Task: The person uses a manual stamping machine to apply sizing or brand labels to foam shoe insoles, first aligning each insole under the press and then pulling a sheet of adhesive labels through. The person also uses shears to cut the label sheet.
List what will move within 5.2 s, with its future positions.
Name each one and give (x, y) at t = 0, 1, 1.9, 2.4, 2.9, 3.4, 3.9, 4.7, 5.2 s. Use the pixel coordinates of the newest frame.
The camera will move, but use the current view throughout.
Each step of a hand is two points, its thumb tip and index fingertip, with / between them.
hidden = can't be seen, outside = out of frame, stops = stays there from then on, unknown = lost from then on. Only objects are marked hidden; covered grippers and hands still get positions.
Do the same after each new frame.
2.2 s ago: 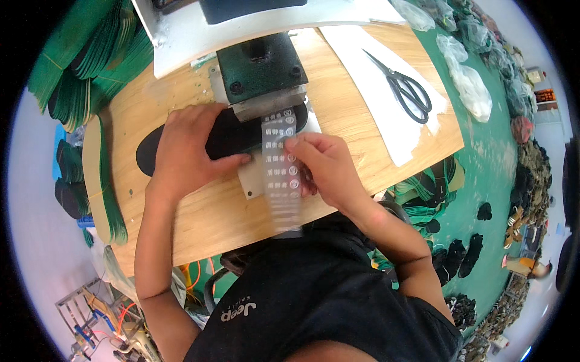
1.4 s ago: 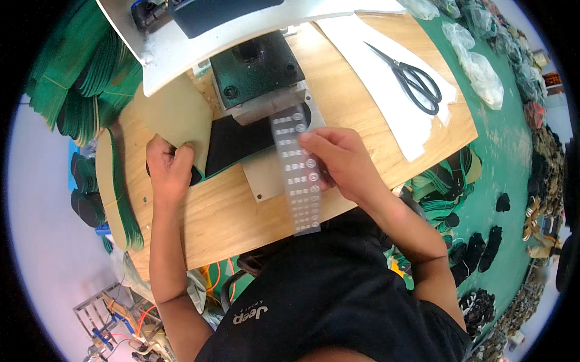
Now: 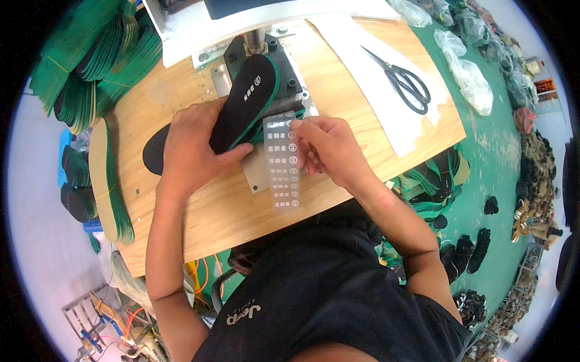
stack of black and green insoles: (228, 129) (213, 136) (223, 136) (221, 133) (204, 138) (222, 135) (221, 132) (201, 137) (209, 136)
translucent label sheet: (283, 161) (292, 158) (284, 161) (315, 142) (292, 153) (287, 160) (284, 155) (290, 149) (289, 157)
left hand: (241, 145)/(223, 100) (190, 126)/(191, 126) (244, 150)/(222, 100) (233, 142)/(220, 115) (178, 128)/(181, 118) (214, 137)/(209, 107) (236, 149)/(219, 102) (170, 125)/(162, 109) (196, 127)/(184, 110)
right hand: (294, 124)/(297, 143) (299, 126)/(304, 148) (294, 127)/(294, 141) (338, 124)/(327, 131) (292, 127)/(297, 145) (289, 127)/(295, 144) (288, 132)/(290, 143) (290, 122)/(297, 140) (287, 124)/(297, 142)

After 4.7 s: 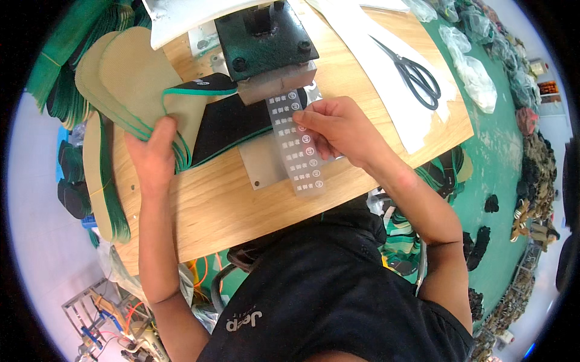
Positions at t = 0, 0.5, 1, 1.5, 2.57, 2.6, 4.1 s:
stack of black and green insoles: (199, 129) (208, 128) (217, 123) (201, 127) (198, 130) (199, 131) (216, 121)
left hand: (166, 116)/(158, 99) (194, 118)/(182, 100) (239, 139)/(218, 100) (175, 119)/(172, 93) (179, 119)/(167, 105) (179, 119)/(167, 105) (235, 141)/(215, 104)
right hand: (297, 113)/(303, 133) (293, 116)/(303, 136) (298, 118)/(298, 132) (307, 107)/(308, 124) (293, 109)/(306, 132) (292, 109)/(306, 133) (293, 117)/(306, 137)

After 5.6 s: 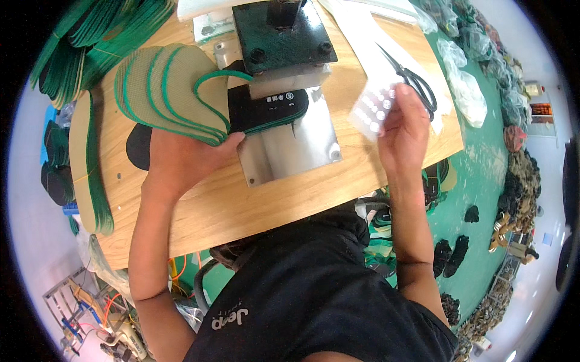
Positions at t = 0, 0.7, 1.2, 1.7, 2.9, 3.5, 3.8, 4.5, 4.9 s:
stack of black and green insoles: (216, 113) (223, 125) (220, 124) (221, 126) (220, 124) (201, 123) (213, 122) (220, 127) (220, 127)
translucent label sheet: (373, 109) (331, 100) (331, 100) (331, 100) (331, 100) (331, 100) (342, 111) (369, 161) (365, 166)
left hand: (234, 138)/(217, 91) (212, 156)/(216, 100) (204, 157)/(209, 109) (204, 155)/(208, 108) (208, 152)/(208, 109) (194, 129)/(184, 99) (206, 121)/(149, 48) (356, 151)/(352, 151) (352, 151)/(349, 153)
right hand: (402, 87)/(388, 88) (277, 159)/(270, 149) (283, 161)/(279, 149) (303, 170)/(301, 152) (290, 165)/(290, 148) (352, 111)/(365, 102) (345, 85)/(348, 91) (446, 120)/(438, 111) (414, 97)/(416, 82)

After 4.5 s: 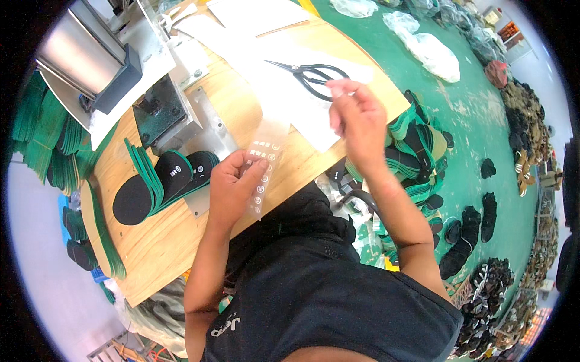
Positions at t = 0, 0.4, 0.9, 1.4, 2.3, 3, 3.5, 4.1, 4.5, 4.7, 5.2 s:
translucent label sheet: (264, 167) (265, 173) (260, 168) (276, 166) (271, 176) (291, 216) (268, 216) (240, 215) (236, 199) (240, 194) (243, 186)
black shears: (308, 73) (309, 75) (358, 98) (333, 191) (334, 192) (342, 146) (387, 119) (305, 73) stops
left hand: (264, 163)/(266, 164) (263, 164)/(268, 167) (258, 160)/(263, 160) (272, 158)/(275, 159) (271, 167)/(272, 171) (299, 210)/(300, 208) (285, 201)/(284, 193) (243, 215)/(242, 203) (161, 221)/(119, 167) (171, 209)/(145, 153) (156, 205)/(141, 164)
right hand: (337, 91)/(328, 87) (331, 85)/(327, 71) (354, 144)/(353, 85) (338, 225)/(322, 181) (332, 217)/(326, 189) (312, 180)/(315, 149) (368, 128)/(382, 100) (258, 227)/(253, 213) (248, 195)/(251, 202) (250, 198)/(255, 205) (257, 192)/(256, 198)

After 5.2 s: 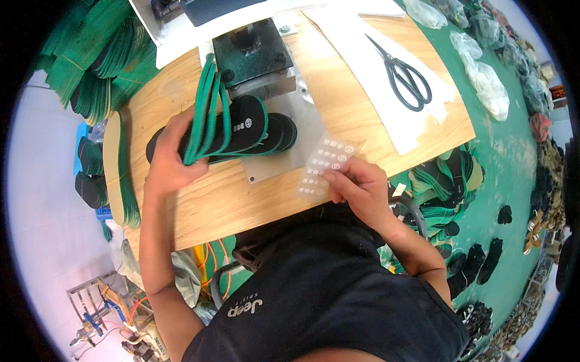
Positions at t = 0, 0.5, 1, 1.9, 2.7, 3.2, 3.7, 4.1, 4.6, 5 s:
stack of black and green insoles: (217, 134) (190, 136) (206, 132) (208, 131) (208, 129) stops
translucent label sheet: (326, 166) (281, 178) (263, 162) (271, 137) (272, 135) (271, 138) stops
left hand: (202, 156)/(197, 106) (168, 133)/(162, 107) (199, 131)/(193, 123) (198, 136)/(194, 123) (199, 134)/(191, 134) (202, 134)/(192, 129) (203, 135)/(194, 128) (204, 136)/(195, 128) (207, 137)/(199, 125) (209, 135)/(203, 122)
right hand: (330, 173)/(325, 180) (288, 176)/(295, 187) (273, 159)/(282, 169) (279, 126)/(282, 145) (280, 129)/(288, 147) (279, 131)/(288, 149) stops

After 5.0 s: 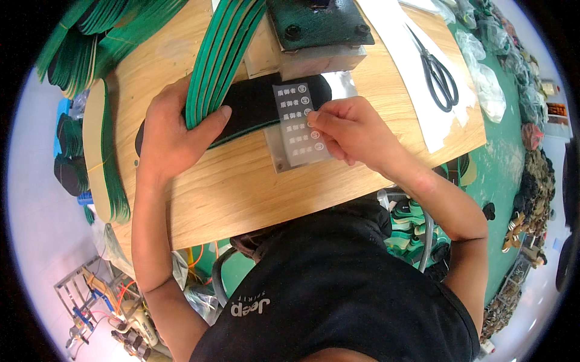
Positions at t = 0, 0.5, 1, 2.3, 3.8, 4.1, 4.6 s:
stack of black and green insoles: (229, 104) (230, 102) (230, 100) (232, 100) (207, 108) (210, 109) (218, 106)
translucent label sheet: (299, 123) (301, 123) (304, 128) (342, 123) (304, 118) (305, 118) (303, 126)
left hand: (223, 110)/(213, 93) (223, 112)/(215, 88) (225, 115)/(216, 71) (221, 115)/(211, 73) (188, 113)/(182, 105) (190, 112)/(184, 107) (204, 117)/(193, 93)
right hand: (311, 114)/(321, 139) (314, 114)/(326, 140) (315, 110)/(326, 139) (356, 124)/(353, 146) (317, 110)/(326, 133) stops

